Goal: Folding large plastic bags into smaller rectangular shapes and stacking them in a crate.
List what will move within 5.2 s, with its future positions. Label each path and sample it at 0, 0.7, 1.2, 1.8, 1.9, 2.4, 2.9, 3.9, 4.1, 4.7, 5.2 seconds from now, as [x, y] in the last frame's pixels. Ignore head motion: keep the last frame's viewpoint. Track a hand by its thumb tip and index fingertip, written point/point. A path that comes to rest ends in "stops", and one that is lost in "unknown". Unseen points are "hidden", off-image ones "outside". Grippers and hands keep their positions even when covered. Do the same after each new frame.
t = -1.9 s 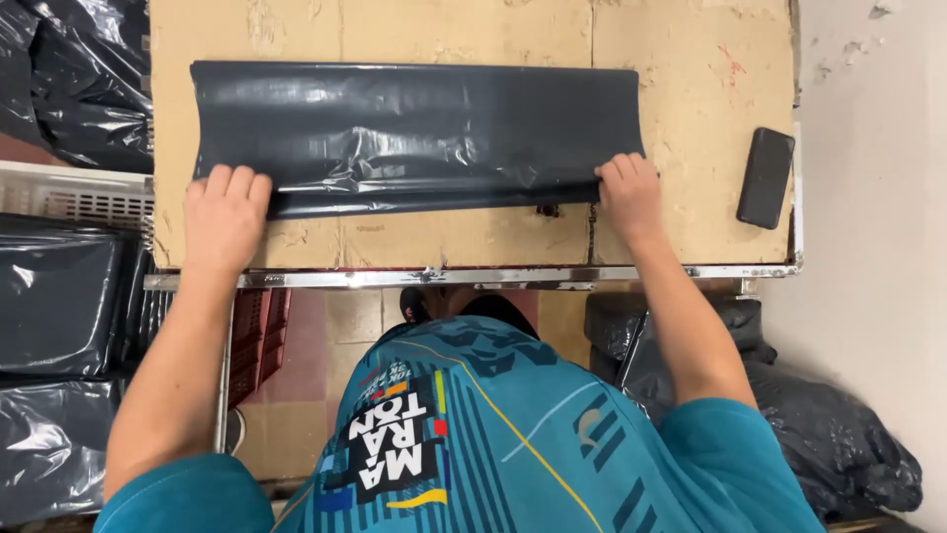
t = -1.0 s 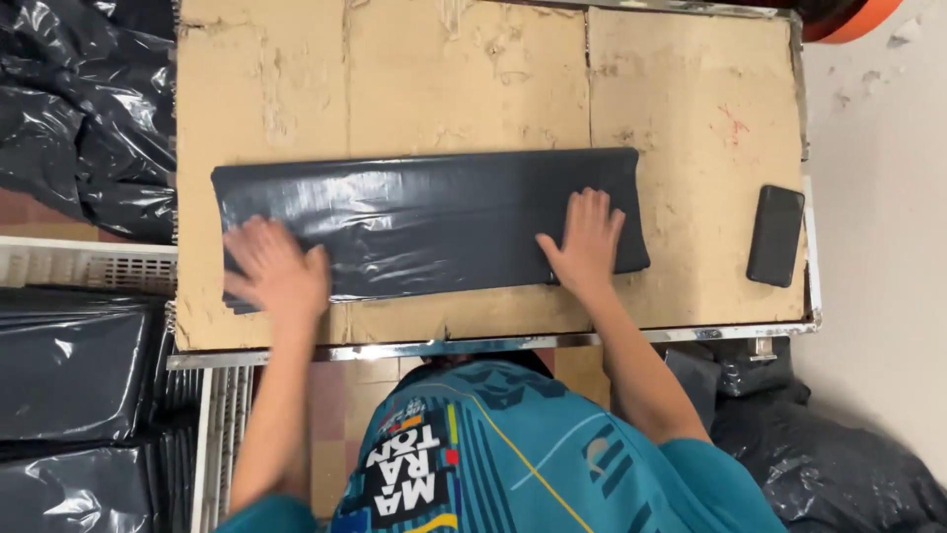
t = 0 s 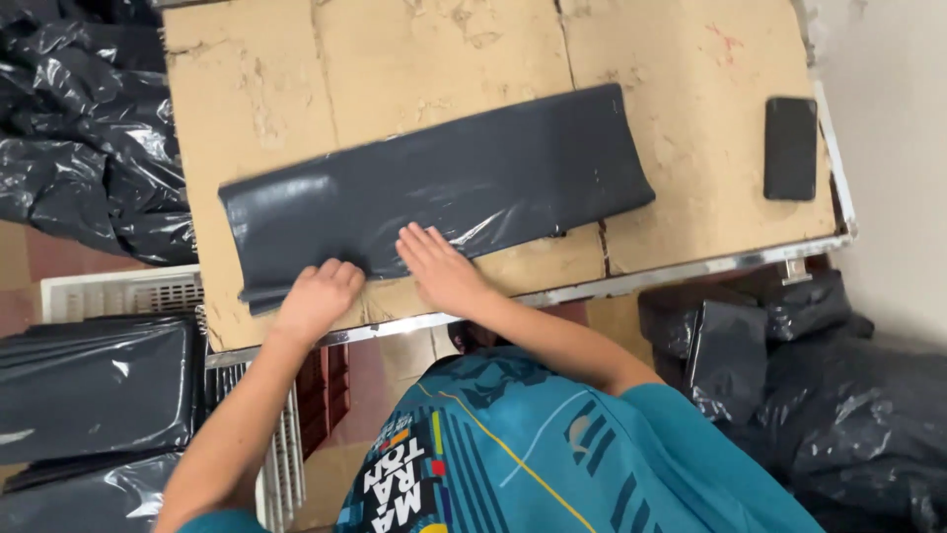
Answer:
black plastic bag: [436, 192] [543, 184] [555, 180] [554, 173] [542, 173] [478, 247] outside outside outside outside outside
left hand: [350, 289]/[355, 279] [420, 215]/[424, 225] [443, 190]/[430, 207] [515, 117]/[491, 106] [520, 108]/[509, 97] [438, 256]/[409, 249] [84, 529]/outside outside [20, 365]/outside [50, 338]/outside [44, 375]/outside
right hand: [418, 285]/[397, 244] [557, 237]/[526, 236] [533, 270]/[530, 263] [619, 137]/[655, 115] [613, 120]/[633, 102] [534, 131]/[529, 99] [330, 328]/[248, 261] [135, 372]/[109, 356] [146, 437]/[78, 405] [162, 435]/[113, 387] [91, 360]/[73, 344]

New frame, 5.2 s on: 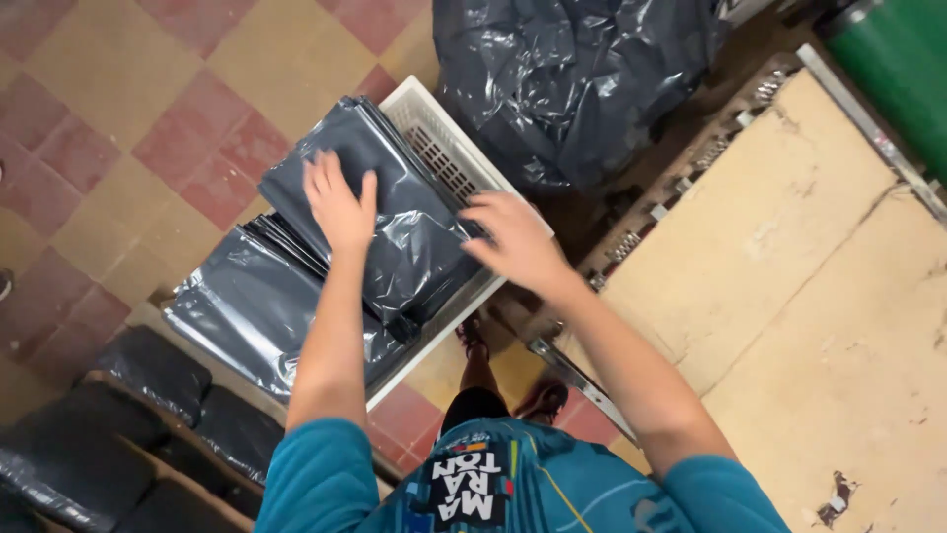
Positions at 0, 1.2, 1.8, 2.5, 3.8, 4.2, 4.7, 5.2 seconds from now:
black plastic bag: [377, 215] [513, 330] stops
left hand: [372, 175]/[331, 153] [682, 490]/[678, 469] [739, 455]/[741, 417] [742, 386]/[740, 354] [728, 377]/[731, 351] [730, 382]/[737, 355] [773, 382]/[768, 359] [908, 267]/[880, 258]
right hand: [463, 246]/[461, 217] [849, 437]/[893, 435] [854, 441]/[888, 433] [856, 441]/[890, 431] [855, 442]/[888, 436] [852, 441]/[886, 434] [850, 441]/[887, 435] [854, 448]/[887, 439]

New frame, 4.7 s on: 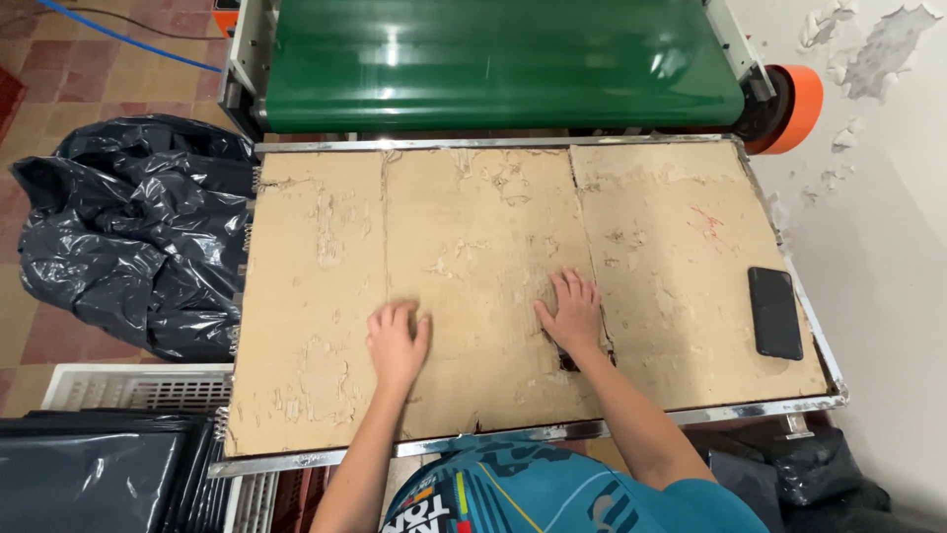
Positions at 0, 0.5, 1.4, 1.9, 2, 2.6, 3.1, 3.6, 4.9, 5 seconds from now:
black plastic bag: outside outside [471, 114] [477, 262] [483, 275] [481, 226] [461, 253] [455, 272] [476, 235] [476, 239]
left hand: [427, 320]/[417, 309] [447, 183]/[444, 190] [409, 221]/[406, 242] [186, 484]/[169, 463] [202, 350]/[193, 325] [312, 330]/[285, 342] [332, 365]/[295, 351] [296, 394]/[292, 397] [374, 263]/[352, 229] [373, 254]/[348, 224]
right hand: [536, 301]/[552, 275] [540, 304]/[555, 278] [615, 232]/[651, 204] [698, 412]/[675, 404] [713, 390]/[686, 375] [652, 343]/[669, 342] [641, 342]/[671, 322] [672, 348]/[687, 330] [545, 216]/[554, 182] [550, 206]/[571, 176]

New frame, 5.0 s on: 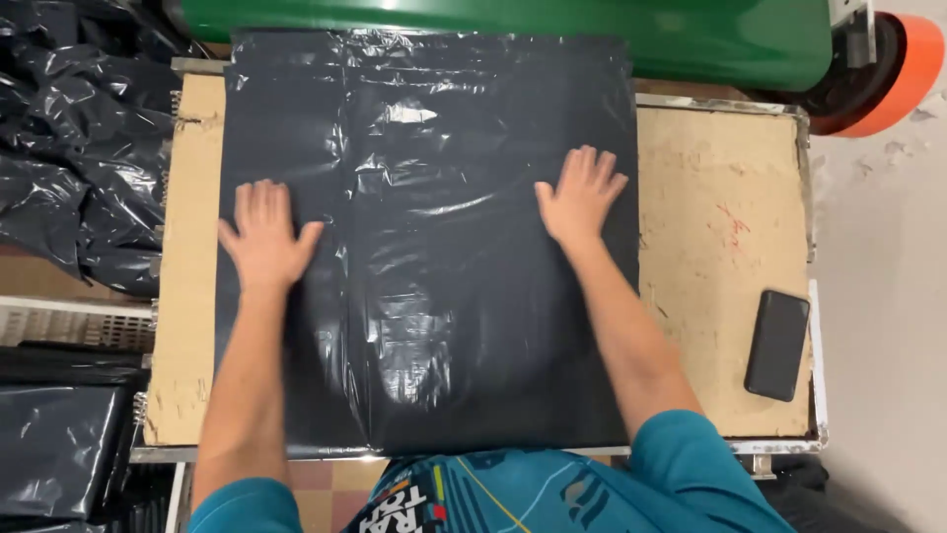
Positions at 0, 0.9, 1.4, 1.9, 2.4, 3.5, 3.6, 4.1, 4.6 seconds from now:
black plastic bag: [429, 241] [407, 232] [417, 240] [438, 259] [444, 257] [420, 255] [415, 253] [424, 240] [424, 260]
left hand: [315, 225]/[284, 185] [223, 403]/[200, 419] [178, 408]/[182, 407] [211, 396]/[215, 390] [208, 404]/[223, 403] [413, 287]/[397, 239] [433, 259]/[420, 211] [450, 241]/[436, 194] [380, 201]/[368, 157]
right hand: [541, 182]/[573, 147] [623, 401]/[625, 392] [612, 431]/[621, 435] [622, 425]/[625, 428] [626, 411]/[630, 420] [523, 223]/[542, 187] [528, 181]/[554, 148] [579, 104]/[604, 88] [613, 152]/[638, 133]

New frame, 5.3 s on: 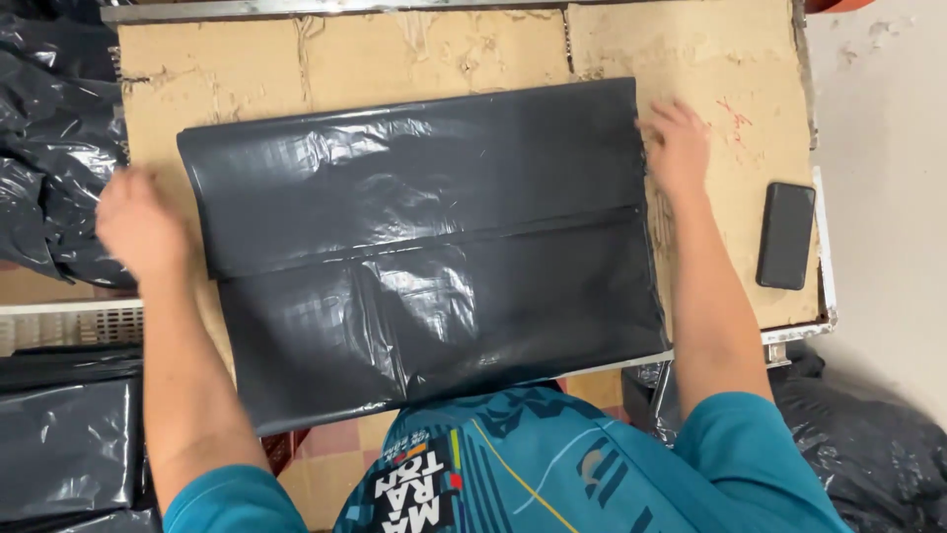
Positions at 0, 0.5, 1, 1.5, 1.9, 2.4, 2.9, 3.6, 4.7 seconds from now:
black plastic bag: [429, 249] [429, 258] [415, 203] [423, 235] [420, 237] [425, 240] [433, 245] [445, 236] [522, 233]
left hand: [154, 198]/[152, 172] [271, 149]/[248, 110] [175, 142]/[156, 135] [277, 349]/[267, 338] [385, 312]/[366, 286] [313, 309]/[255, 278] [411, 239]/[374, 183] [335, 337]/[338, 334] [426, 249]/[422, 257]
right hand: [656, 136]/[636, 122] [576, 109]/[583, 77] [689, 81]/[688, 86] [637, 276]/[627, 285] [506, 295]/[517, 272] [560, 257]/[592, 212] [480, 208]/[499, 158] [402, 345]/[387, 298] [530, 323]/[524, 311]

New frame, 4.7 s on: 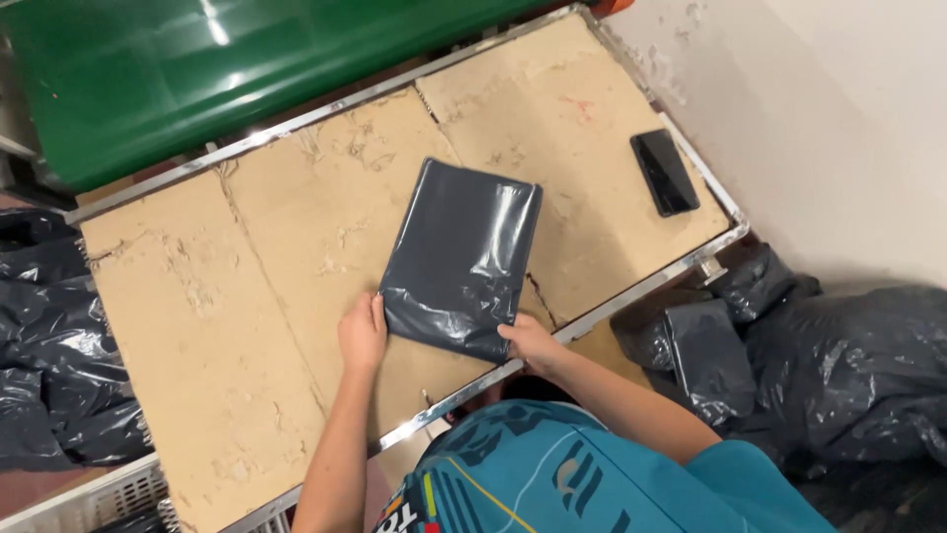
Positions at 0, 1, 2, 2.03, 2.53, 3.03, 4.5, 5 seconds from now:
black plastic bag: [462, 259] [504, 301] outside outside outside outside hidden hidden
left hand: [378, 298]/[379, 308] [486, 282]/[478, 271] outside outside outside outside outside [334, 320]/[318, 314]
right hand: [493, 327]/[487, 321] [566, 262]/[585, 188] [456, 500]/[409, 471] [444, 515]/[396, 487] outside/[178, 532] [286, 439]/[266, 415] [344, 382]/[341, 377] [488, 237]/[487, 216]

